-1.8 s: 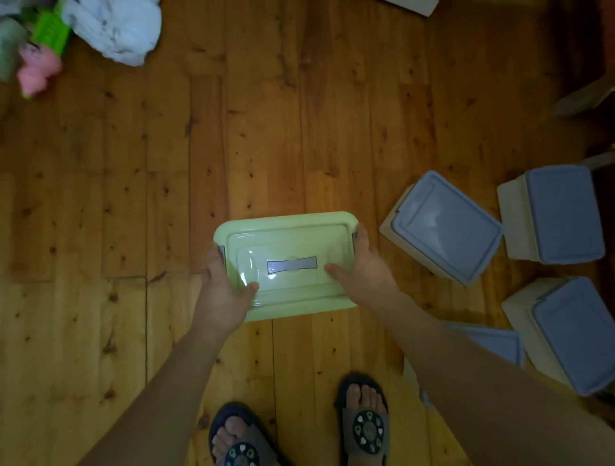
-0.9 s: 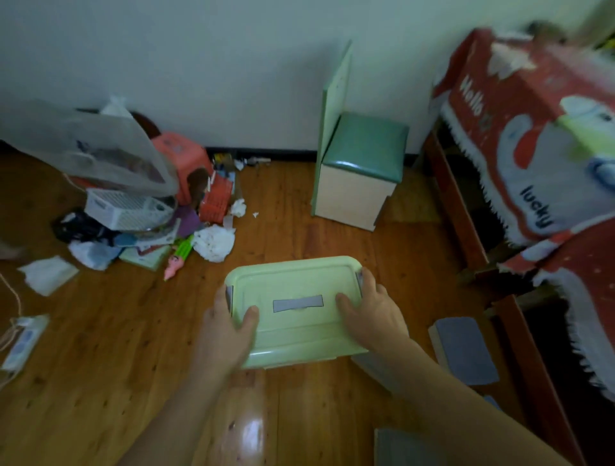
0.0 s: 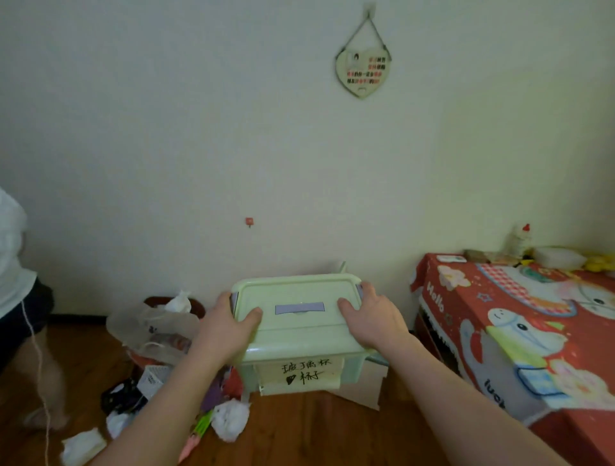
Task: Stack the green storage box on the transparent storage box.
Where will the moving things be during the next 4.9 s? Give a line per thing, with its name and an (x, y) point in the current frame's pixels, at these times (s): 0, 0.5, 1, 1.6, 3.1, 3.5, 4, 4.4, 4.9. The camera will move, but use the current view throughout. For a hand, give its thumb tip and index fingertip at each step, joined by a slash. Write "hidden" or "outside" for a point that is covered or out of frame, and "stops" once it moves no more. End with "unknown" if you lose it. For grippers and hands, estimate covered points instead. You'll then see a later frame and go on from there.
green storage box: (299, 329) (341, 272) (434, 259) outside hidden hidden hidden hidden hidden
left hand: (260, 306)/(240, 295) (295, 236)/(264, 224) (386, 213)/(354, 202) outside/(550, 238) unknown
right hand: (341, 296)/(361, 283) (394, 230)/(415, 222) (509, 217)/(538, 213) outside unknown

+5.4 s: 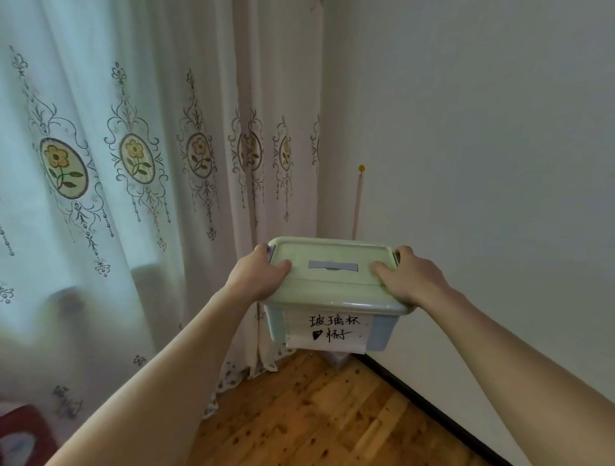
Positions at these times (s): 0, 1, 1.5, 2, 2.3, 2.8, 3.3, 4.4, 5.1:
green storage box: (332, 292) (306, 234) (330, 225) (341, 226) (336, 231) (328, 238) (329, 267) (333, 319) (332, 322)
left hand: (287, 258)/(268, 243) (287, 216)/(279, 207) (313, 212)/(306, 206) (326, 216)/(319, 210) (323, 222)/(317, 217) (318, 233)/(315, 229) (319, 261)/(317, 256) (325, 312)/(323, 306) (324, 315)/(323, 309)
right hand: (375, 260)/(397, 252) (336, 222)/(356, 225) (356, 220)/(371, 223) (363, 224)/(376, 226) (356, 230)/(370, 232) (345, 241)/(359, 243) (345, 270)/(357, 271) (344, 324)/(355, 325) (343, 329)/(354, 329)

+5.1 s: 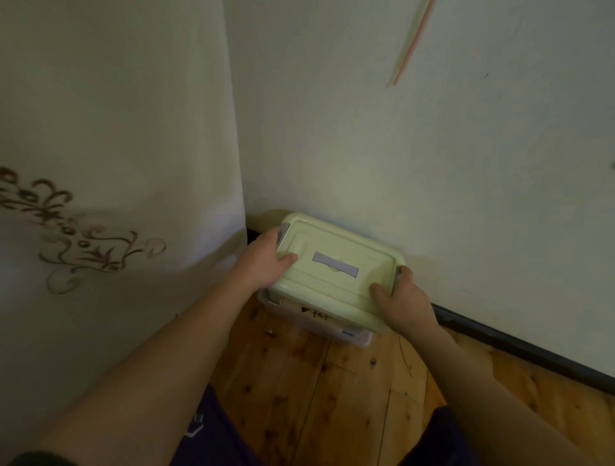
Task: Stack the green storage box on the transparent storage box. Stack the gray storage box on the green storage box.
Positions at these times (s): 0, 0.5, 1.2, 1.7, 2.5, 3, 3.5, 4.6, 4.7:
left hand: (297, 252)/(283, 229) (286, 252)/(274, 231) (302, 213)/(276, 198) outside unknown
right hand: (374, 283)/(399, 269) (367, 282)/(392, 267) (401, 245)/(415, 237) outside unknown

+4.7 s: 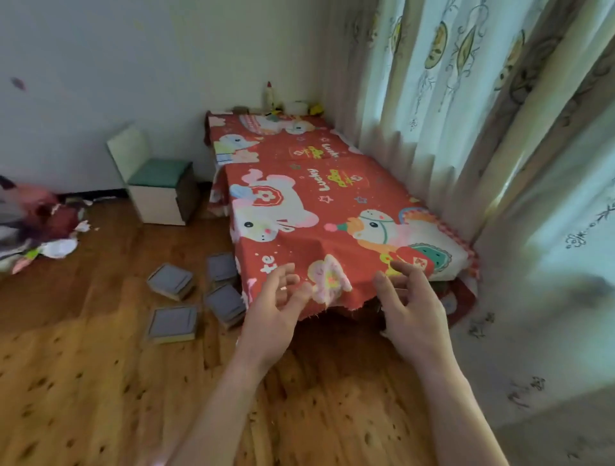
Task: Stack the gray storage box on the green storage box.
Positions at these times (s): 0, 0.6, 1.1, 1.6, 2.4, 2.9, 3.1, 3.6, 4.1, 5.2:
left hand: (307, 280)/(296, 261) (206, 242)/(196, 234) (166, 214)/(155, 206) (81, 215)/(75, 211) (35, 207)/(35, 204) (78, 198)/(77, 198) (91, 204)/(90, 204) (119, 244)/(117, 245) (148, 287)/(147, 281) (159, 312)/(157, 305)
right hand: (380, 272)/(389, 260) (266, 221)/(277, 214) (227, 193)/(235, 189) (142, 196)/(157, 193) (100, 200)/(115, 198) (131, 195)/(143, 196) (142, 201)/(153, 202) (159, 242)/(172, 242) (174, 286)/(186, 284) (184, 307)/(195, 302)

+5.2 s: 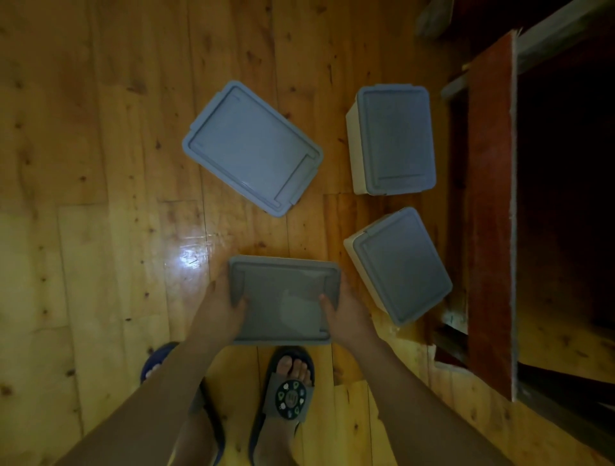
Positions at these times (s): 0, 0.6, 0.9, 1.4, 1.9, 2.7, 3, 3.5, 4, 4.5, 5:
gray-lidded storage box: (284, 300) (294, 292) (340, 261) hidden hidden hidden hidden hidden hidden hidden hidden
left hand: (250, 289)/(237, 256) (238, 286)/(183, 205) (245, 235)/(83, 12) unknown
right hand: (320, 289)/(341, 265) (370, 289)/(412, 235) (529, 241)/outside unknown

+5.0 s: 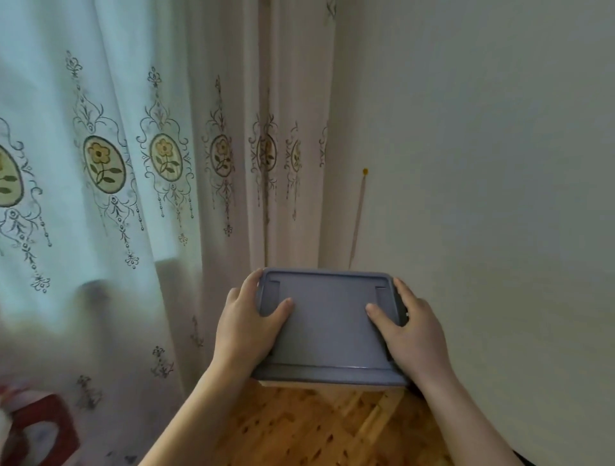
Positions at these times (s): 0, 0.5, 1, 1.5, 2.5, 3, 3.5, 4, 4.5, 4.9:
gray-lidded storage box: (329, 328) (333, 304) (351, 263) (357, 240) (338, 228) (342, 239) (338, 260) (337, 285) (337, 301) (337, 305)
left hand: (290, 295)/(261, 262) (303, 273)/(284, 250) (330, 239)/(316, 224) (335, 221)/(321, 210) (325, 217)/(322, 210) (329, 230)/(327, 224) (328, 251)/(328, 246) (327, 277)/(328, 271) (329, 293)/(328, 286) (329, 297)/(328, 290)
right hand: (370, 302)/(397, 274) (371, 285)/(399, 267) (378, 250)/(397, 240) (380, 229)/(392, 223) (352, 223)/(365, 223) (353, 237)/(365, 237) (349, 260)/(360, 259) (347, 285)/(357, 284) (345, 301)/(357, 300) (346, 305)/(356, 304)

